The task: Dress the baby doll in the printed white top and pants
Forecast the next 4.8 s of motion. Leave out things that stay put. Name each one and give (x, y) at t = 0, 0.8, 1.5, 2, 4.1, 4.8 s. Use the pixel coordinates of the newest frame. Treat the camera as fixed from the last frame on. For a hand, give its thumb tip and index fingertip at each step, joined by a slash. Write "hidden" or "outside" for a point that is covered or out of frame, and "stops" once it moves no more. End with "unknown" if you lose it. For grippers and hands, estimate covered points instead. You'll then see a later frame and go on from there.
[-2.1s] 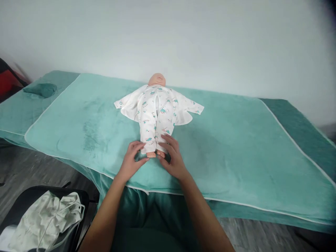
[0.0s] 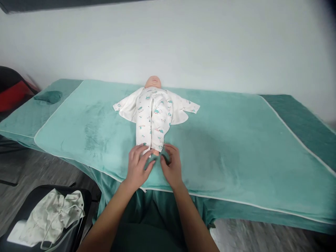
left hand: (152, 160)/(153, 150) (164, 155)/(165, 147) (147, 155)/(151, 154) (136, 124)/(140, 122) unknown
right hand: (162, 156)/(164, 147) (168, 150)/(166, 151) (169, 166)/(166, 166) (166, 123)/(162, 122) (158, 130)/(155, 127) (165, 127)/(162, 130)

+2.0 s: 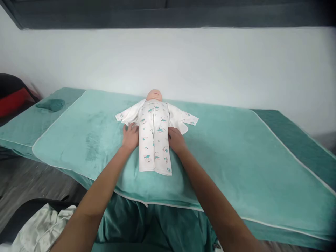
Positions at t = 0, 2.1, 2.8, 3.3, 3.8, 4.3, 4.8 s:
right hand: (168, 134)/(163, 133) (160, 141)/(157, 137) (167, 138)/(164, 140) (167, 138)/(164, 141) (166, 140)/(165, 144) (184, 130)/(189, 128) (179, 115)/(182, 108)

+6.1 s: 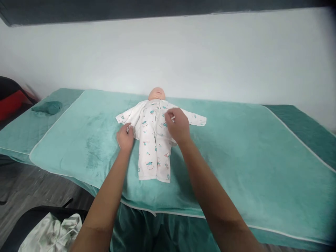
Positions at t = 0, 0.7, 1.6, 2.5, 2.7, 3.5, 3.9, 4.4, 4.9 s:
left hand: (130, 128)/(130, 124) (154, 134)/(163, 132) (152, 99)/(151, 102) (156, 98)/(158, 98) (157, 97)/(159, 98) (155, 99)/(158, 97) (155, 98)/(159, 98) (155, 99)/(157, 96) (155, 102)/(158, 97)
right hand: (167, 114)/(167, 116) (164, 105)/(164, 106) (163, 95)/(163, 100) (160, 97)/(160, 100) (160, 97)/(159, 100) (159, 100)/(158, 100) (158, 101)/(157, 101) (157, 102)/(159, 100) (158, 101)/(161, 99)

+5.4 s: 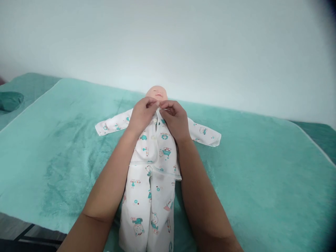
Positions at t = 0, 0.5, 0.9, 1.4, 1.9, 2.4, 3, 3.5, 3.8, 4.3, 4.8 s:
left hand: (158, 104)/(160, 105) (152, 113)/(154, 116) (152, 124)/(154, 125) (152, 123)/(153, 126) (153, 125)/(155, 125) (154, 125)/(156, 121) (153, 137)/(150, 141) (149, 141)/(148, 143) (150, 141)/(149, 142) (153, 144)/(152, 145) (156, 144)/(151, 144)
right hand: (161, 111)/(163, 108) (161, 117)/(158, 113) (154, 132)/(159, 132) (160, 126)/(160, 127) (157, 129)/(157, 125) (157, 132)/(153, 125) (155, 149)/(162, 150) (157, 147)/(161, 150) (156, 145)/(155, 149) (155, 142)/(162, 152) (155, 143)/(157, 145)

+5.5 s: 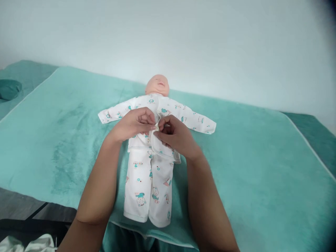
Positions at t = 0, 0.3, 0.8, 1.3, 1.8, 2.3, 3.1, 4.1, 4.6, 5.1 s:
printed white baby top: (156, 122) (157, 122) (157, 124) (155, 127) (153, 126) (153, 127) (155, 129) (152, 123) (153, 121) (155, 122)
left hand: (158, 128)/(153, 124) (156, 134)/(155, 129) (153, 121)/(150, 125) (128, 157)/(129, 151) (123, 154)/(125, 153) (126, 153)/(127, 149) (124, 153)/(126, 156) (116, 141)/(114, 129) (103, 121)/(102, 110) (100, 118)/(100, 104)
right hand: (155, 133)/(161, 128) (155, 134)/(162, 128) (175, 118)/(175, 126) (175, 164)/(177, 163) (175, 159)/(176, 163) (175, 161)/(170, 152) (177, 165)/(174, 166) (165, 121)/(165, 107) (203, 126)/(209, 123) (207, 122)/(209, 119)

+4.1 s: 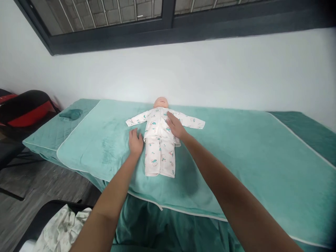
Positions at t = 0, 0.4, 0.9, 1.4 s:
left hand: (139, 135)/(137, 129) (129, 126)/(129, 120) (128, 124)/(128, 116) unknown
right hand: (168, 120)/(168, 114) (197, 125)/(202, 124) (201, 124)/(203, 122) (203, 125)/(204, 122)

